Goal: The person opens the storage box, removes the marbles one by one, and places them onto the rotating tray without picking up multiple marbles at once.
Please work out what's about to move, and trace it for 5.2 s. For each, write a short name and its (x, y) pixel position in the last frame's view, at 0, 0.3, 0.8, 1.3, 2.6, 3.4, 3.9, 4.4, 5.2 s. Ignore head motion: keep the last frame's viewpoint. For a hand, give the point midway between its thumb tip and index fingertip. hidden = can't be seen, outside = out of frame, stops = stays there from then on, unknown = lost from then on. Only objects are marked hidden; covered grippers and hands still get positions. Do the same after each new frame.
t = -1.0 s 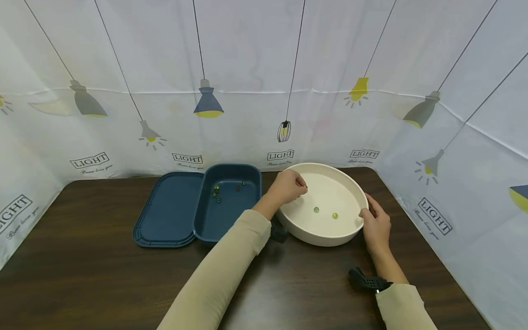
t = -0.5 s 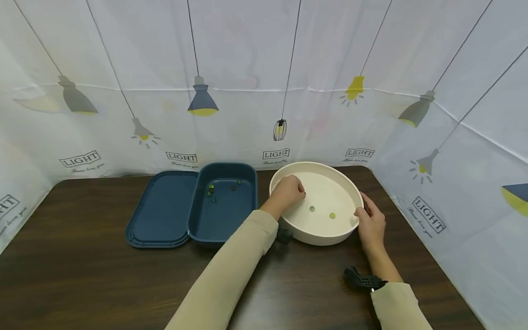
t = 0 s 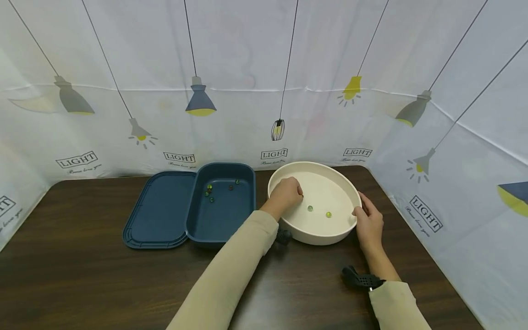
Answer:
grey-brown glass marble: (231, 188) (231, 188) hidden hidden (293, 181) (295, 189) (296, 194) stops
left hand: (306, 196) (304, 187) (258, 171) (242, 186) (299, 183) (300, 193) (302, 194) (272, 182) (253, 226)

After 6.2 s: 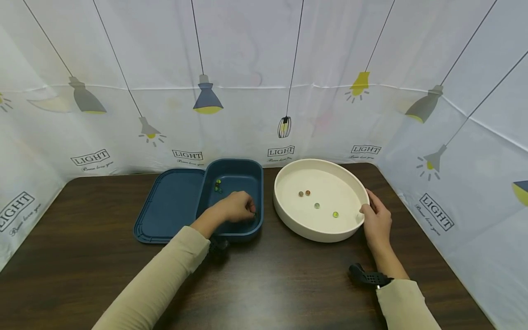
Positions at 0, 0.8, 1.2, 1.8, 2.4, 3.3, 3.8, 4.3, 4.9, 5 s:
pale green glass marble: hidden hidden (274, 187) (311, 195) (311, 198) (312, 204) stops
left hand: (260, 214) (260, 198) (281, 190) (317, 197) (313, 205) (293, 189) (249, 220) (252, 229) (250, 226) (252, 225)

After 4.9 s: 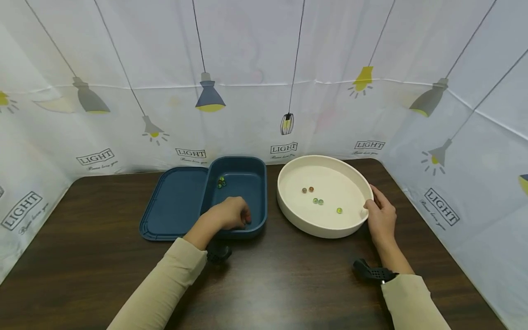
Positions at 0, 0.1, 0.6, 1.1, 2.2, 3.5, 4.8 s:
clear greenish glass marble: hidden hidden (264, 194) (299, 189) hidden (310, 200) (310, 200)
left hand: (254, 223) (256, 222) (272, 195) (308, 188) (320, 192) (280, 166) (242, 182)

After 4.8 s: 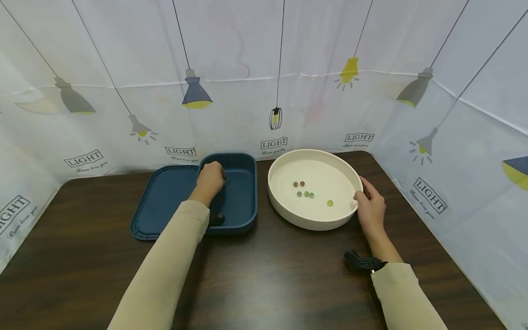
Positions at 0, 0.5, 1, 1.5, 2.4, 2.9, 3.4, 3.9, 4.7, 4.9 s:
teal-green glass marble: hidden hidden (262, 165) (292, 182) (291, 187) stops
green glass marble: hidden hidden hidden hidden (244, 209) (244, 209) (247, 196) (250, 186) (294, 181) (302, 185)
left hand: (233, 179) (237, 174) (270, 165) (300, 181) (301, 183) (251, 197) (254, 213) (259, 188) (302, 183) (309, 187)

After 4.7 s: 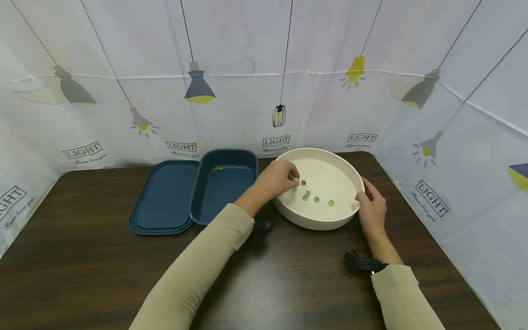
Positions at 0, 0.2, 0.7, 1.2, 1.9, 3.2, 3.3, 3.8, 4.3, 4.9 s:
green glass marble: (297, 180) (304, 184) (303, 191) stops
yellow-green glass marble: (220, 168) (220, 168) (220, 168) (220, 168) hidden hidden hidden hidden (236, 172) (278, 166)
left hand: (304, 182) (311, 186) (309, 191) (306, 185) (230, 162) (237, 176) (237, 176) (243, 176) (246, 172) (286, 168)

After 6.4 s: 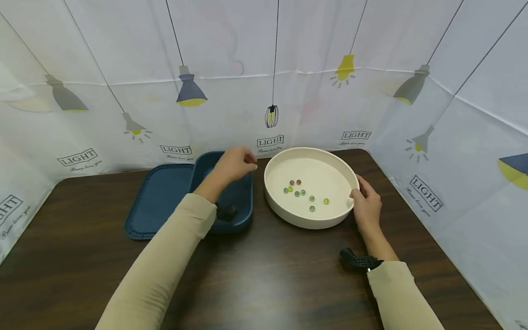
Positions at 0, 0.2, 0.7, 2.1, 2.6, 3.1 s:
dark red glass marble: (240, 184) (240, 184) (241, 180) (288, 181) stops
left hand: (264, 166) (247, 177) (251, 185) (295, 184) (295, 186) (292, 182)

